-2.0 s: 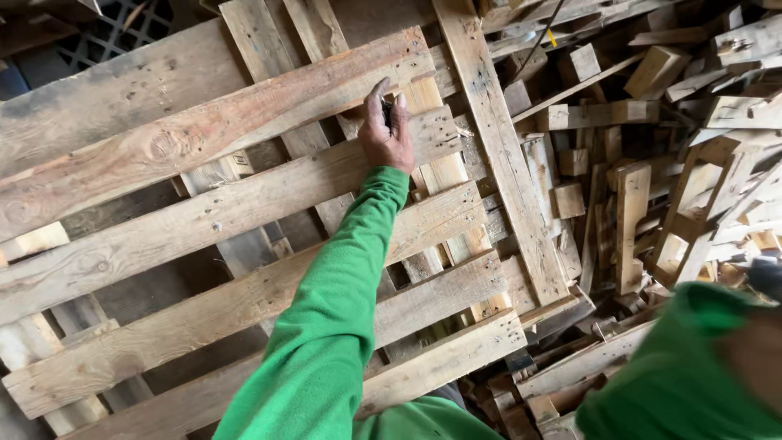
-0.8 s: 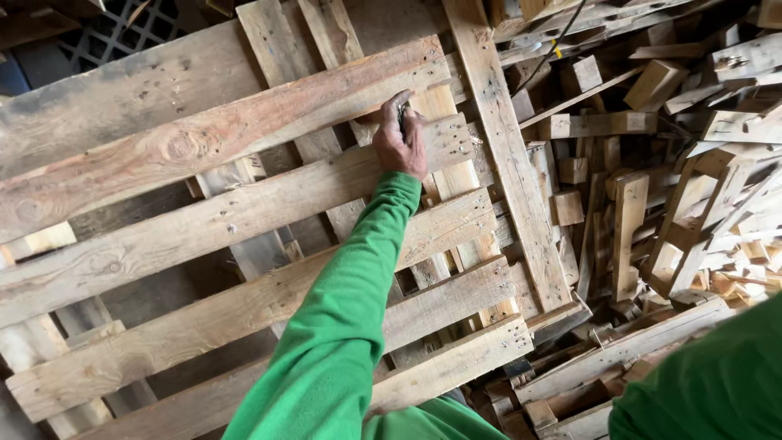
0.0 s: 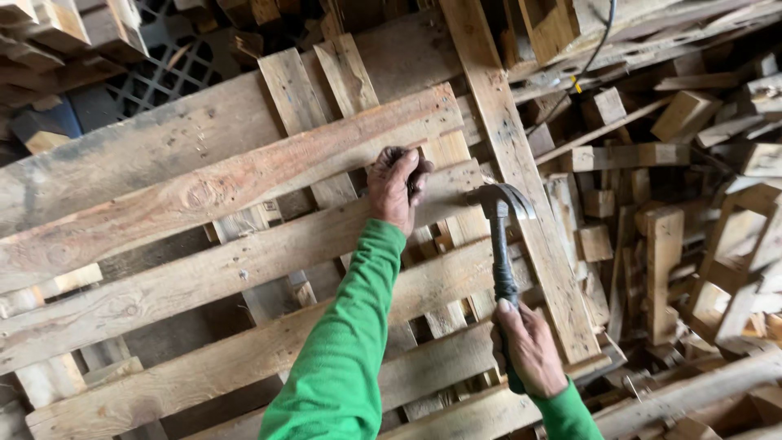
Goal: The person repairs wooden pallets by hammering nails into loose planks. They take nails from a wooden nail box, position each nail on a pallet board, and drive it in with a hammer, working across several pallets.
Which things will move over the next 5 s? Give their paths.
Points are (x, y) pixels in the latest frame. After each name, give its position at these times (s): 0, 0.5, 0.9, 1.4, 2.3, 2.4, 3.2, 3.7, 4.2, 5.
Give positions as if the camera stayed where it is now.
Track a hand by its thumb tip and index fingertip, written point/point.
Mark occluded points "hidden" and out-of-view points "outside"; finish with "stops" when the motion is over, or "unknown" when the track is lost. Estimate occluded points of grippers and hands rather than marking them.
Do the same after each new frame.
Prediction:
claw hammer with dark grip: (500, 251) (498, 181) (493, 193) (504, 186) outside outside (509, 173) (486, 186) (494, 167) (730, 143)
bunch of nails: (403, 163) (396, 128) (420, 108) (428, 122) (383, 90) (384, 90) (389, 86) (403, 106) (411, 111) (369, 102)
left hand: (408, 153)/(408, 158) (403, 104)/(404, 112) (446, 106)/(437, 101) (450, 129)/(442, 117) (394, 75)/(392, 84) (394, 78)/(392, 85) (397, 75)/(395, 77) (423, 102)/(421, 97) (427, 104)/(424, 99) (379, 87)/(380, 90)
right hand: (505, 303)/(497, 321) (503, 216)/(500, 234) (495, 235)/(491, 251) (498, 231)/(493, 239) outside/(729, 215) (705, 171)/(647, 183) (518, 221)/(515, 242) (499, 229)/(496, 252) (507, 216)/(500, 232) (777, 167)/(677, 171)

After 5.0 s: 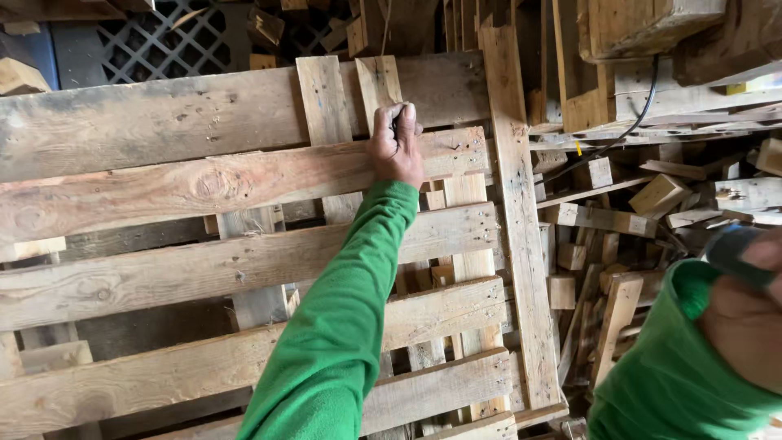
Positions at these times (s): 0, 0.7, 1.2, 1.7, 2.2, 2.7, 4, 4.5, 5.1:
claw hammer with dark grip: (740, 254) (499, 215) (483, 209) (341, 208) (365, 221) (349, 190) (178, 243) (88, 210) outside
bunch of nails: (396, 123) (393, 119) (377, 194) (255, 261) (192, 228) (223, 201) outside (24, 194) (3, 196)
left hand: (409, 112)/(409, 114) (404, 112)/(401, 107) (357, 163)/(370, 168) (236, 237)/(251, 236) (205, 217)/(188, 197) (223, 182)/(221, 178) outside (18, 173)/(8, 162) outside/(12, 190)
right hand: (779, 286)/(688, 266) (528, 241)/(519, 265) (486, 246)/(479, 274) (355, 254)/(370, 267) (364, 269)/(372, 267) (363, 235)/(373, 259) (174, 307)/(202, 301) (96, 288)/(139, 287) (11, 232)/(47, 258)

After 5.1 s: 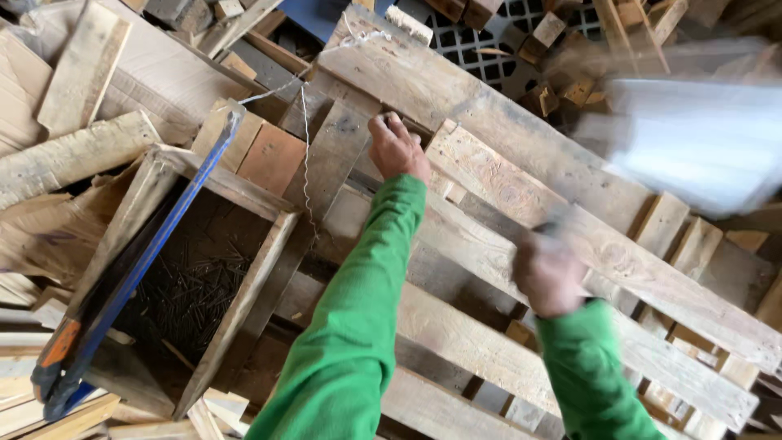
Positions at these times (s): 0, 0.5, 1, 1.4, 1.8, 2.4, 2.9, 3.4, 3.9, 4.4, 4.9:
claw hammer with dark grip: (623, 177) (677, 206) (688, 233) (603, 220) (537, 246) (528, 253) (503, 247) (511, 238) (508, 217) (511, 219) (512, 223)
bunch of nails: (392, 123) (391, 126) (387, 123) (392, 129) (403, 175) (417, 156) (414, 160) (425, 152) (429, 158) (387, 144) (394, 142)
left hand: (397, 117)/(396, 122) (394, 121)/(388, 127) (393, 113)/(392, 117) (379, 108)/(386, 102) (398, 154)/(402, 153) (440, 148)/(435, 142) (422, 139)/(423, 143) (439, 145)/(439, 136) (441, 152)/(447, 136) (382, 129)/(382, 116) (402, 123)/(400, 118)
right hand: (557, 224)/(536, 243) (570, 225)/(547, 244) (587, 218)/(556, 226) (558, 286)/(538, 298) (525, 300)/(512, 312) (513, 300)/(502, 310) (502, 293)/(495, 312) (506, 288)/(497, 307) (514, 274)/(504, 281) (535, 261)/(530, 277) (533, 248)/(525, 270)

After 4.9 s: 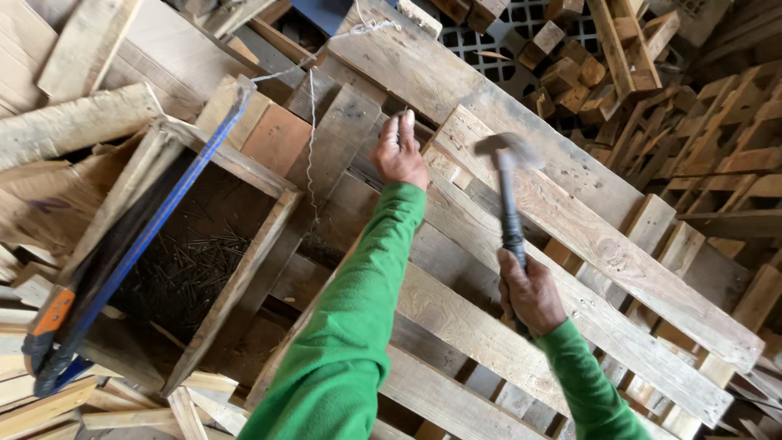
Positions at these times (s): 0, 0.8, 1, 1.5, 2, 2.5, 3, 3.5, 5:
claw hammer with dark grip: (510, 214) (693, 219) (545, 226) (509, 231) (474, 264) (472, 234) (484, 223) (468, 230) (446, 363)
bunch of nails: (398, 131) (388, 135) (363, 164) (395, 187) (401, 167) (406, 175) (367, 191) (364, 189) (330, 324)
left hand: (408, 113)/(406, 108) (376, 111)/(377, 119) (349, 139)/(355, 143) (391, 162)/(402, 168) (421, 162)/(420, 154) (422, 166)/(425, 155) (373, 178)/(369, 179) (368, 179)/(362, 176) (326, 299)/(332, 309)
right hand: (529, 239)/(520, 260) (609, 285)/(579, 284) (528, 251)/(524, 264) (512, 279)/(497, 298) (476, 312)/(469, 328) (482, 284)/(475, 294) (507, 260)/(501, 283) (508, 260)/(498, 277) (427, 407)/(421, 414)

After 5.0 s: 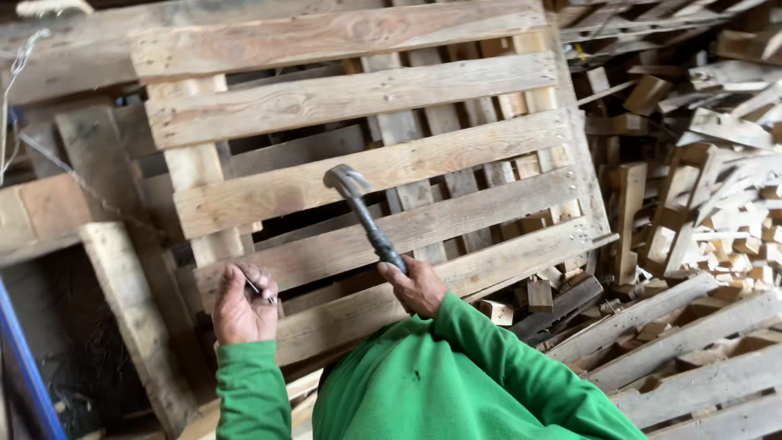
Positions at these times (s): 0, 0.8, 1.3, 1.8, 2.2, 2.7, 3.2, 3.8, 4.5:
claw hammer with dark grip: (371, 229) (378, 222) (374, 216) (376, 215) (375, 217) (372, 220) (382, 211) (392, 211) (389, 213)
bunch of nails: (252, 285) (301, 292) (325, 281) (341, 273) (339, 275) (336, 280) (343, 270) (347, 267) (335, 284)
left hand: (227, 271)/(242, 275) (287, 275)/(302, 279) (326, 261)/(327, 257) (348, 255)/(341, 259) (345, 257)/(339, 261) (343, 262)/(335, 264) (349, 256)/(342, 258) (352, 254)/(346, 257) (353, 274)/(344, 271)
right hand: (385, 268)/(393, 278) (386, 254)/(392, 264) (388, 248)/(394, 263) (388, 244)/(392, 258) (386, 246)/(389, 259) (384, 249)/(387, 262) (391, 241)/(394, 258) (400, 232)/(397, 249) (400, 240)/(393, 256)

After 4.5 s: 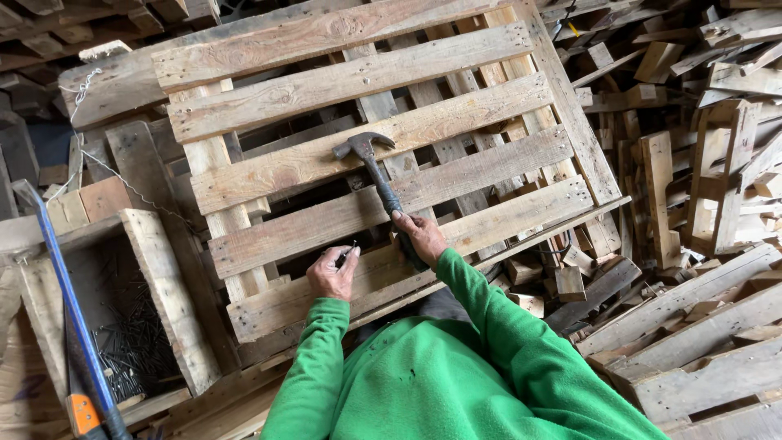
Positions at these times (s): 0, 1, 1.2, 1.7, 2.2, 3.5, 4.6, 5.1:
claw hammer with dark grip: (385, 191) (390, 192) (375, 196) (372, 225) (350, 237) (362, 206) (313, 146) (290, 126)
bunch of nails: (341, 259) (244, 242) (222, 211) (211, 199) (190, 203) (204, 197) (228, 160) (225, 152)
left hand: (357, 249)/(349, 247) (249, 219)/(254, 220) (221, 190)/(225, 191) (209, 182)/(212, 186) (192, 189)/(195, 192) (203, 177)/(207, 178) (226, 145)/(219, 139) (234, 137)/(228, 131)
right hand: (396, 213)/(394, 232) (388, 215)/(399, 232) (378, 227)/(393, 239) (376, 253)/(387, 253) (354, 262)/(371, 259) (368, 234)/(379, 234) (321, 163)/(341, 177) (301, 159)/(316, 170)

